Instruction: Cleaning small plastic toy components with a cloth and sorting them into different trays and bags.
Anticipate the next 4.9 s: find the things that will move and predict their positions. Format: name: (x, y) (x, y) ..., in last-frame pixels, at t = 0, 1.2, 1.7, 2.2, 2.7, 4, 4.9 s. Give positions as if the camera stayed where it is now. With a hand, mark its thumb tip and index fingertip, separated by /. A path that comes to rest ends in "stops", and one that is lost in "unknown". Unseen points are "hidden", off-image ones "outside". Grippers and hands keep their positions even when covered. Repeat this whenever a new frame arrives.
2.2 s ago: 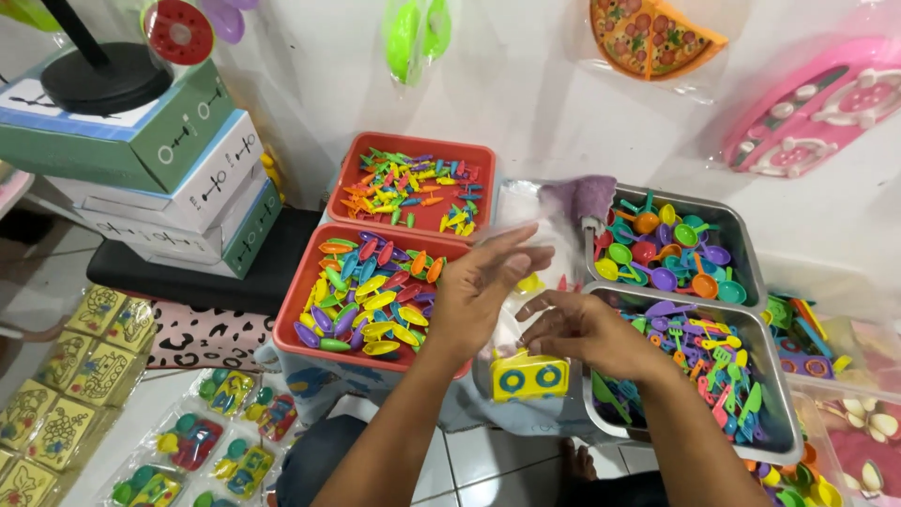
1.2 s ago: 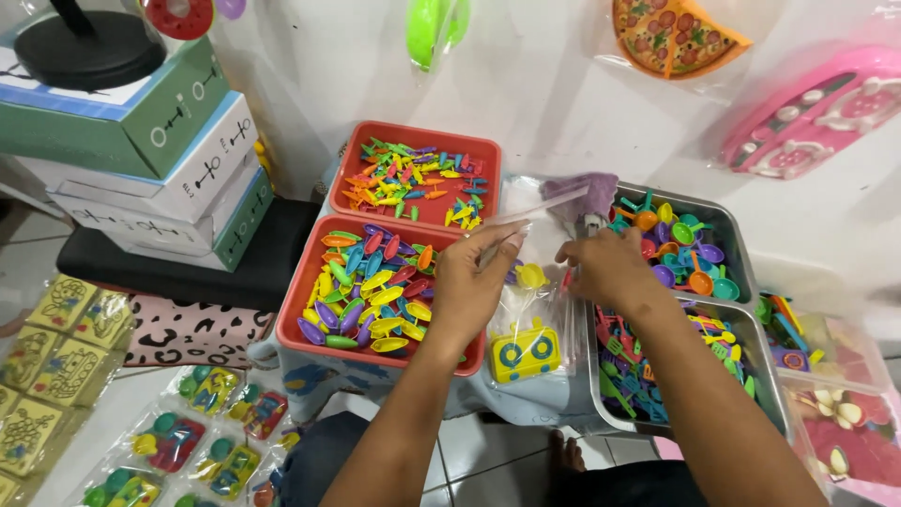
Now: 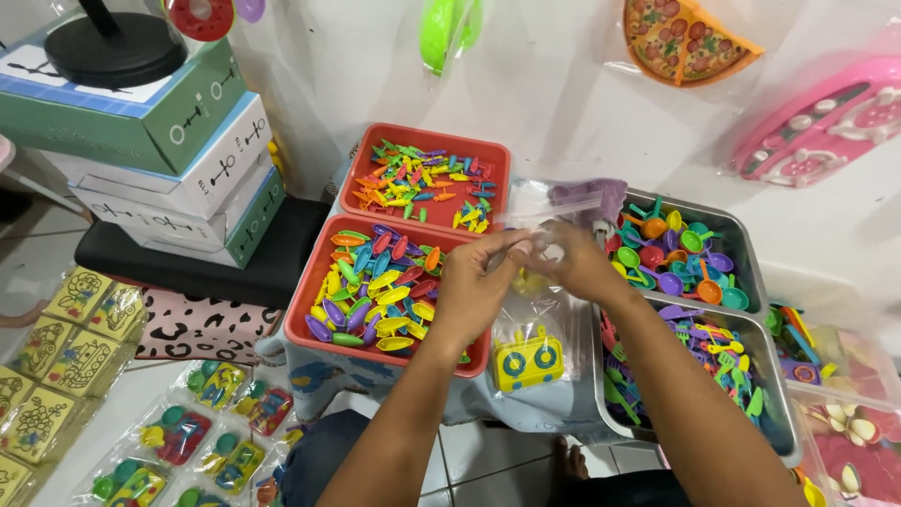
clear plastic bag: (538, 299) (599, 317) (600, 316) (598, 316) (598, 314) (599, 294) (603, 255)
yellow toy stove: (528, 362) (560, 367) (558, 365) (558, 365) (561, 367) (581, 358) (581, 349)
pair of purple toy eggplants: hidden (679, 280) (684, 282) (654, 290) (639, 297) (622, 301) (616, 291)
left hand: (525, 251)/(536, 235) (604, 318)/(611, 299) (598, 316)/(606, 301) (602, 322)/(610, 306) (609, 331)/(615, 324) (585, 339)/(597, 330) (572, 322)/(589, 319)
right hand: (529, 262)/(531, 252) (662, 304)/(668, 274) (669, 303)/(679, 280) (638, 319)/(645, 290) (634, 317)/(641, 292) (639, 310)/(619, 241) (632, 294)/(618, 265)

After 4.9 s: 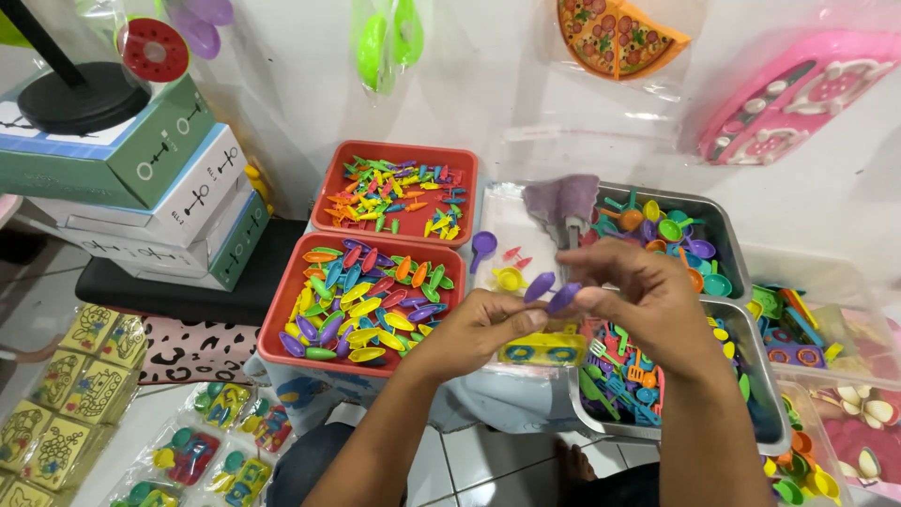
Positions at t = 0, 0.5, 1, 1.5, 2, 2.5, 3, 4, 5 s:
clear plastic bag: (556, 253) (563, 239) (579, 236) (573, 258) (565, 261) (575, 256) (576, 249) (555, 254) (505, 289)
yellow toy stove: (541, 349) (543, 351) (546, 334) (548, 337) (545, 333) (541, 324) (547, 326) (540, 305) (506, 355)
pair of purple toy eggplants: (552, 292) (545, 285) (560, 284) (554, 303) (547, 313) (553, 293) (552, 299) (533, 294) (488, 362)
left hand: (534, 323)/(553, 318) (539, 330)/(554, 314) (540, 348)/(552, 308) (537, 347)/(548, 325) (538, 348)/(549, 323) (539, 328)/(529, 295) (541, 326)/(538, 302) (547, 344)/(540, 298) (509, 270)/(516, 245)
right hand: (581, 291)/(567, 263) (570, 279)/(558, 261) (579, 279)/(573, 269) (572, 290)/(566, 277) (566, 303)/(556, 286) (562, 288)/(556, 274) (562, 285)/(560, 277) (556, 299)/(550, 266) (534, 363)/(516, 339)

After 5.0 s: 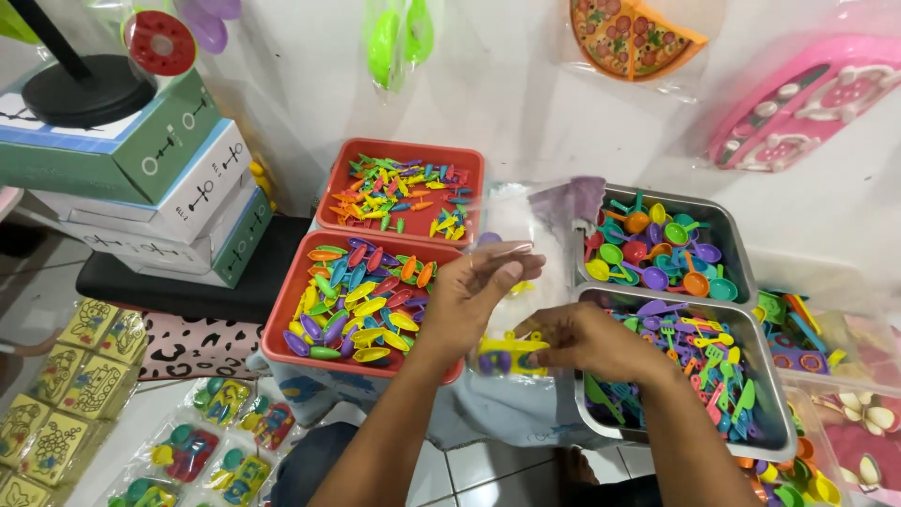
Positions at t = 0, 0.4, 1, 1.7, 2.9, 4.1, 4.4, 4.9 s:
clear plastic bag: (512, 289) (508, 287) (512, 291) (570, 311) (562, 303) (548, 287) (543, 279) (608, 223)
yellow toy stove: (512, 355) (499, 352) (492, 352) (538, 364) (536, 361) (531, 332) (526, 338) (559, 323)
pair of purple toy eggplants: (494, 362) (482, 358) (473, 358) hidden hidden hidden hidden (532, 323)
pair of red toy carrots: hidden hidden hidden (653, 290) (601, 292) (572, 282) (564, 293) (612, 262)
left hand: (518, 269)/(526, 244) (518, 262)/(526, 246) (526, 269)/(534, 258) (579, 333)/(583, 317) (571, 321)/(570, 300) (546, 301)/(550, 288) (538, 287)/(543, 275) (552, 353)/(553, 294)
right hand: (540, 364)/(522, 339) (562, 275)/(555, 256) (551, 262)/(551, 244) (666, 318)/(691, 288) (616, 318)/(625, 292) (572, 329)/(574, 234) (537, 325)/(531, 317) (591, 293)/(594, 280)

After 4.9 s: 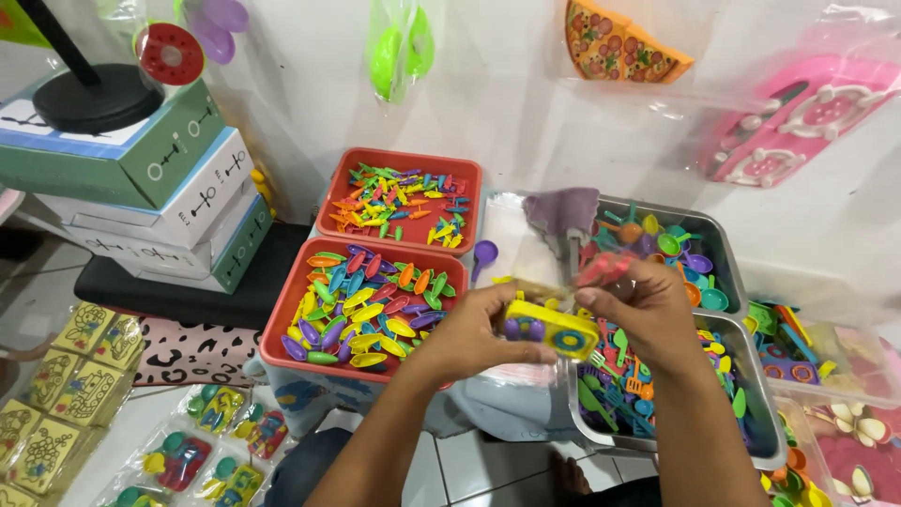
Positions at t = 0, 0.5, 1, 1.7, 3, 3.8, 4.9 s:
clear plastic bag: (598, 232) (631, 226) (625, 225) (620, 231) (604, 225) (577, 231) (512, 291)
yellow toy stove: (550, 330) (546, 323) (539, 318) (543, 319) (535, 315) (533, 311) (504, 351)
pair of purple toy eggplants: (524, 330) (519, 324) (515, 319) (517, 322) (509, 314) (514, 310) (490, 360)
pair of red toy carrots: (602, 270) (601, 282) (595, 282) (574, 296) (567, 300) (550, 318) (521, 352)
left hand: (543, 359)/(545, 301) (544, 347)/(538, 309) (539, 337)/(535, 303) (539, 340)/(536, 303) (537, 337)/(538, 299) (548, 337)/(536, 290) (505, 259)/(511, 245)
right hand: (582, 300)/(585, 287) (605, 285)/(599, 264) (621, 270)/(617, 253) (586, 290)/(585, 269) (583, 289)/(576, 279) (564, 313)/(554, 278) (561, 294)/(549, 269)

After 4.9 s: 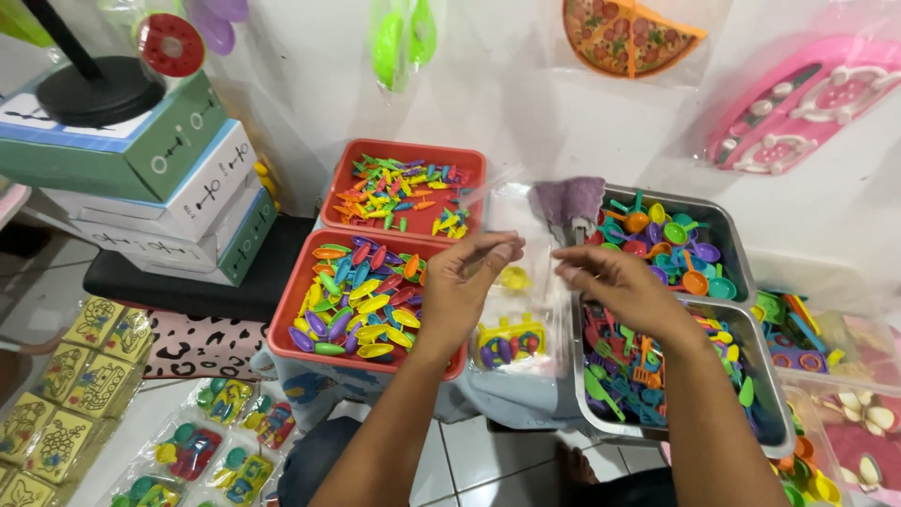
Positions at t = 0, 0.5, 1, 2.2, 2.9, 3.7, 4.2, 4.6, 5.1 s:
clear plastic bag: (518, 282) (516, 280) (554, 291) (574, 307) (549, 309) (584, 274) (456, 210) (445, 178) (541, 209)
yellow toy stove: (510, 342) (508, 346) (535, 346) (555, 364) (542, 369) (563, 325) (482, 256) (483, 271) (523, 305)
pair of purple toy eggplants: (496, 351) (494, 356) hidden (534, 373) (524, 378) (478, 309) (456, 275) (458, 288) (500, 313)
pair of red toy carrots: (527, 344) (525, 348) hidden (569, 373) (559, 377) (513, 296) (491, 257) (492, 271) (529, 309)
small yellow toy pot: (514, 279) (527, 269) (626, 304) (629, 267) (562, 281) (534, 311) (429, 239) (436, 247) (495, 276)
purple toy frying pan: (493, 243) (493, 243) (493, 243) (493, 243) (493, 243) (493, 243) (525, 228) (553, 214) (592, 195)
left hand: (511, 250)/(517, 235) (507, 245)/(520, 232) (551, 296)/(565, 277) (580, 314)/(585, 293) (559, 301)/(568, 270) (566, 343)/(558, 290) (462, 235)/(450, 218) (472, 263)/(462, 223) (523, 295)/(523, 258)
right hand: (567, 286)/(555, 261) (540, 271)/(547, 266) (637, 297)/(628, 281) (611, 275)/(632, 267) (585, 298)/(609, 236) (622, 265)/(618, 255) (532, 262)/(525, 244) (505, 258)/(500, 250) (601, 218)/(615, 190)

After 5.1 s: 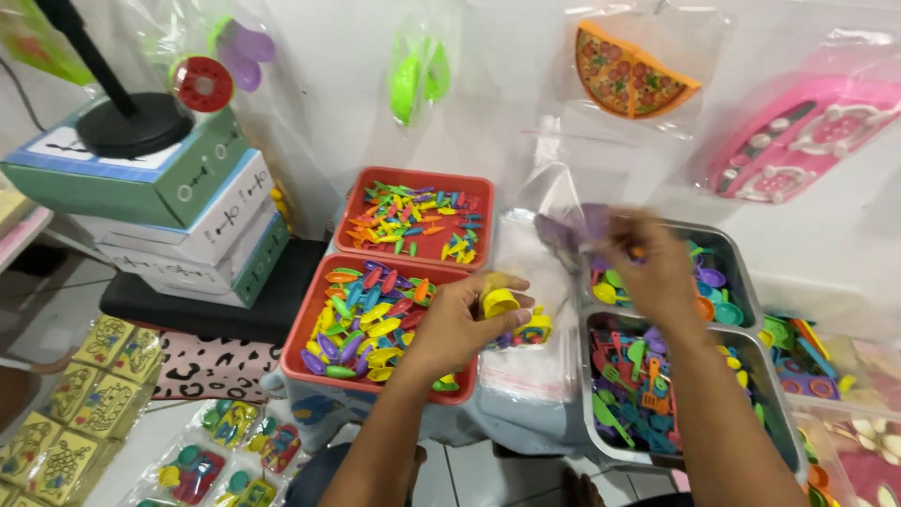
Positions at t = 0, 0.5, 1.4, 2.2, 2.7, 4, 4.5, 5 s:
clear plastic bag: (542, 239) (628, 287) (594, 281) (569, 253) (558, 257) (553, 297) (587, 327) (550, 291)
yellow toy stove: (527, 331) (572, 358) (559, 367) (555, 334) (535, 328) (553, 316) (605, 362) (569, 324)
pair of purple toy eggplants: (504, 339) (515, 351) (534, 371) (533, 340) hidden hidden (583, 360) (541, 333)
pair of red toy carrots: (532, 335) (545, 348) (567, 371) (566, 338) hidden hidden (616, 368) (575, 329)
small yellow toy pot: (498, 304) (550, 341) (541, 329) (524, 310) (521, 316) (531, 301) (562, 327) (522, 288)
purple toy frying pan: (591, 225) (804, 256) (606, 307) (566, 314) (553, 316) (565, 306) (606, 334) (568, 284)
left hand: (527, 322)/(526, 285) (567, 364)/(570, 335) (564, 349)/(567, 318) (543, 309)/(548, 279) (522, 288)/(533, 277) (520, 288)/(519, 275) (571, 369)/(560, 283) (543, 321)/(538, 298)
right hand: (601, 247)/(614, 219) (814, 256)/(888, 249) (638, 262)/(636, 244) (578, 298)/(573, 287) (588, 291)/(582, 279) (592, 293)/(597, 277) (623, 287)/(632, 281) (747, 244)/(626, 237)

